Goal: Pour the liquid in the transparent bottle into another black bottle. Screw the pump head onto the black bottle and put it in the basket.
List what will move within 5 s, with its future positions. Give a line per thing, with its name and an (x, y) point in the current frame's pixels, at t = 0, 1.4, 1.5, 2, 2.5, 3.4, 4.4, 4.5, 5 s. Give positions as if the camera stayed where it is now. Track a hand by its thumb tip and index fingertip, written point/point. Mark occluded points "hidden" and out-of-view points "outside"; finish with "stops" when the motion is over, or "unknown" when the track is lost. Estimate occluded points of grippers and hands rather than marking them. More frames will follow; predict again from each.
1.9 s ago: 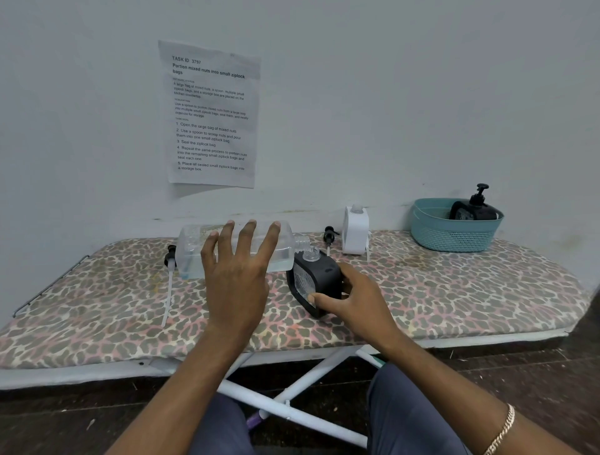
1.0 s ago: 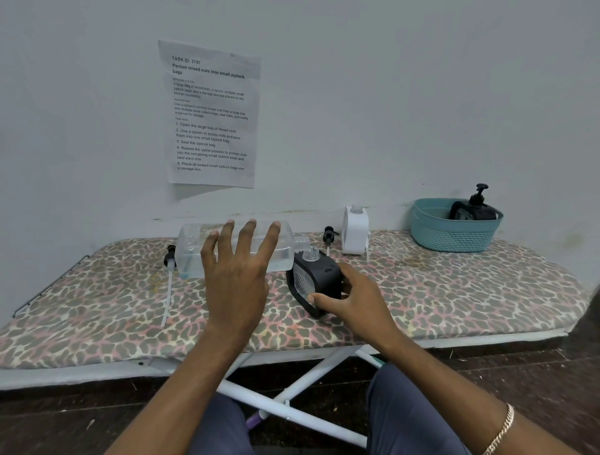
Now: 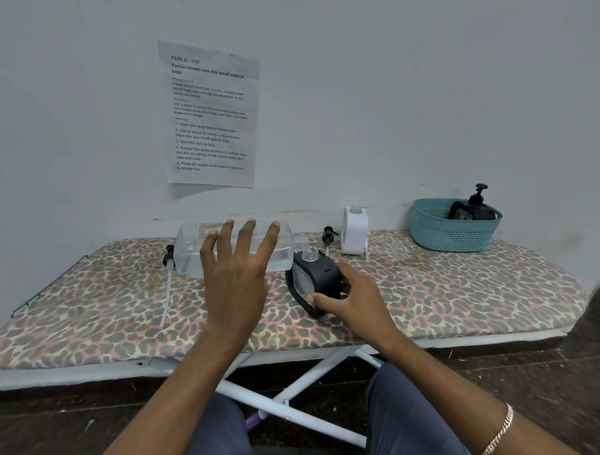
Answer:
large transparent bottle: (236, 247) (236, 254) (236, 255) (226, 250) (222, 255) stops
black square dispenser bottle: (314, 282) (314, 282) (314, 281) (313, 282) (314, 282) (313, 282) (299, 275) (297, 273) (294, 273)
left hand: (238, 268)/(263, 223) (243, 275)/(261, 226) (248, 276)/(259, 225) (242, 253)/(215, 228) (240, 254)/(214, 236) (297, 259)/(274, 248) (317, 294)/(289, 264) (307, 291)/(285, 262) (299, 293)/(285, 274)
right hand: (310, 295)/(320, 267) (311, 295)/(322, 268) (311, 295)/(322, 267) (311, 295)/(321, 266) (310, 297)/(323, 269) (305, 305)/(316, 284) (340, 313)/(315, 290) (341, 299)/(320, 281) (329, 218)/(329, 212)

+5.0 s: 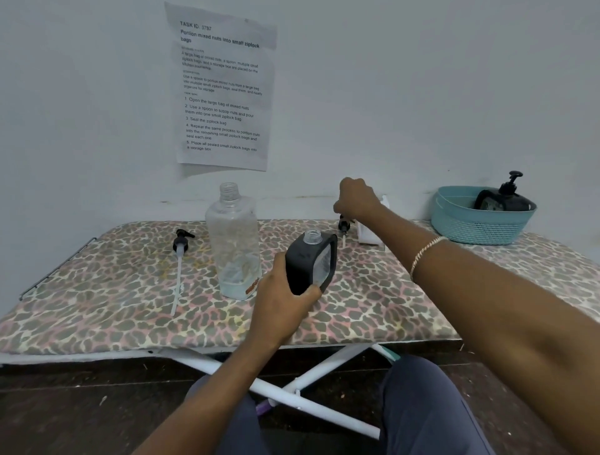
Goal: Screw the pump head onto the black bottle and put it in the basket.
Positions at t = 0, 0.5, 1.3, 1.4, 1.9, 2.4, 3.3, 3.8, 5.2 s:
black square dispenser bottle: (312, 264) (313, 263) (314, 267) (314, 267) (318, 271) stops
black pump head: (344, 225) (340, 226) (324, 150) (331, 140) (321, 183) (318, 229) (323, 231) stops
left hand: (317, 285)/(303, 264) (316, 283)/(302, 264) (318, 282)/(304, 255) stops
right hand: (348, 205)/(349, 199) (337, 210)/(334, 209) (323, 153)/(328, 158) (331, 145)/(331, 143) (322, 190)/(321, 181) (318, 238)/(317, 223) (302, 247)/(313, 229) (305, 247)/(324, 235) (313, 248)/(320, 239)

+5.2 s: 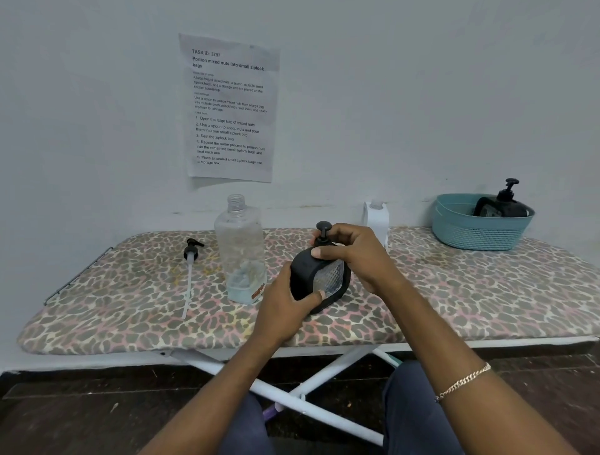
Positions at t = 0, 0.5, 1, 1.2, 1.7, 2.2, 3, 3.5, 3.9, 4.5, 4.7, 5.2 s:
black square dispenser bottle: (320, 279) (319, 280) (320, 281) (320, 281) (320, 280) (321, 280) (321, 280) (321, 280) (318, 281) (319, 281) (322, 277) (371, 226)
black pump head: (322, 238) (323, 238) (324, 238) (324, 238) (324, 239) (324, 240) (324, 239) (324, 240) (322, 240) (323, 239) (324, 236) (377, 181)
left hand: (323, 291)/(310, 260) (324, 290)/(310, 261) (327, 293)/(313, 266) (328, 294)/(312, 271) (328, 293)/(313, 270) (326, 293)/(311, 266) (328, 294)/(313, 269) (328, 292)/(312, 267) (325, 295)/(312, 268) (327, 295)/(313, 268) (328, 292)/(316, 263) (363, 243)/(355, 212)
right hand: (314, 254)/(320, 245) (311, 253)/(319, 243) (312, 253)/(319, 244) (311, 252)/(320, 243) (313, 252)/(311, 240) (315, 253)/(315, 238) (311, 248)/(326, 241) (324, 248)/(321, 238) (324, 245)/(326, 236) (325, 245)/(326, 232) (322, 248)/(328, 221) (387, 214)/(372, 199)

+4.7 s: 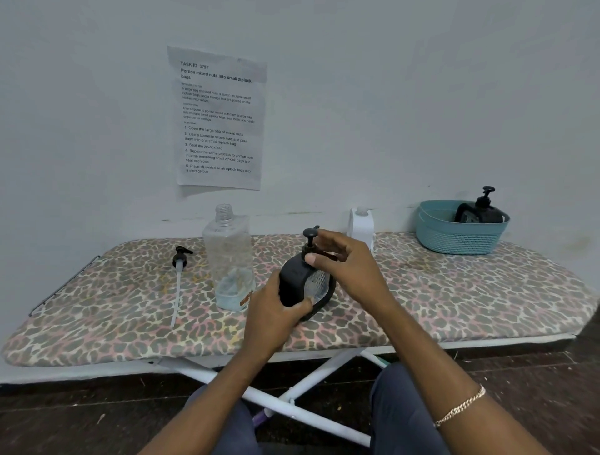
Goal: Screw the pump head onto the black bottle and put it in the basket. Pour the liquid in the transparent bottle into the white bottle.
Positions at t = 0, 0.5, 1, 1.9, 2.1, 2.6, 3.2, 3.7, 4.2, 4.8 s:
black square dispenser bottle: (307, 284) (353, 236) (447, 159) (460, 207) (459, 211) stops
black pump head: (309, 245) (358, 193) (462, 115) (468, 189) (467, 192) (465, 201) (465, 197) stops
left hand: (313, 298)/(301, 270) (347, 251)/(339, 221) (428, 167)/(422, 153) (445, 209)/(450, 211) (444, 212)/(449, 214) (445, 215)/(446, 219) (455, 220)/(454, 213) (403, 213)/(401, 195) (309, 216)/(307, 186) (238, 222)/(211, 194)
right hand: (307, 256)/(313, 230) (368, 223)/(354, 209) (462, 142)/(466, 138) (458, 204)/(476, 208) (458, 206)/(475, 211) (453, 215)/(472, 214) (459, 214)/(469, 218) (416, 211)/(424, 205) (351, 229)/(373, 214) (343, 231)/(366, 224)

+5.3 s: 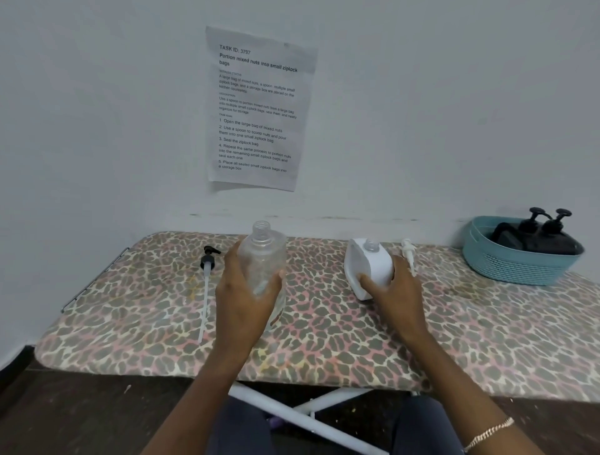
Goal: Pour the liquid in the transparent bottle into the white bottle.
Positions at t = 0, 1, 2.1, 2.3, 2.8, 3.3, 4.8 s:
large transparent bottle: (262, 276) (303, 259) (304, 246) (304, 244) (305, 242) stops
white square dispenser bottle: (368, 269) (368, 279) stops
left hand: (282, 272)/(250, 240) (319, 269)/(324, 225) (308, 262)/(340, 225) (307, 260)/(341, 225) (307, 255)/(342, 225) stops
right hand: (361, 275)/(381, 256) (370, 294)/(383, 266) (374, 296)/(381, 265) stops

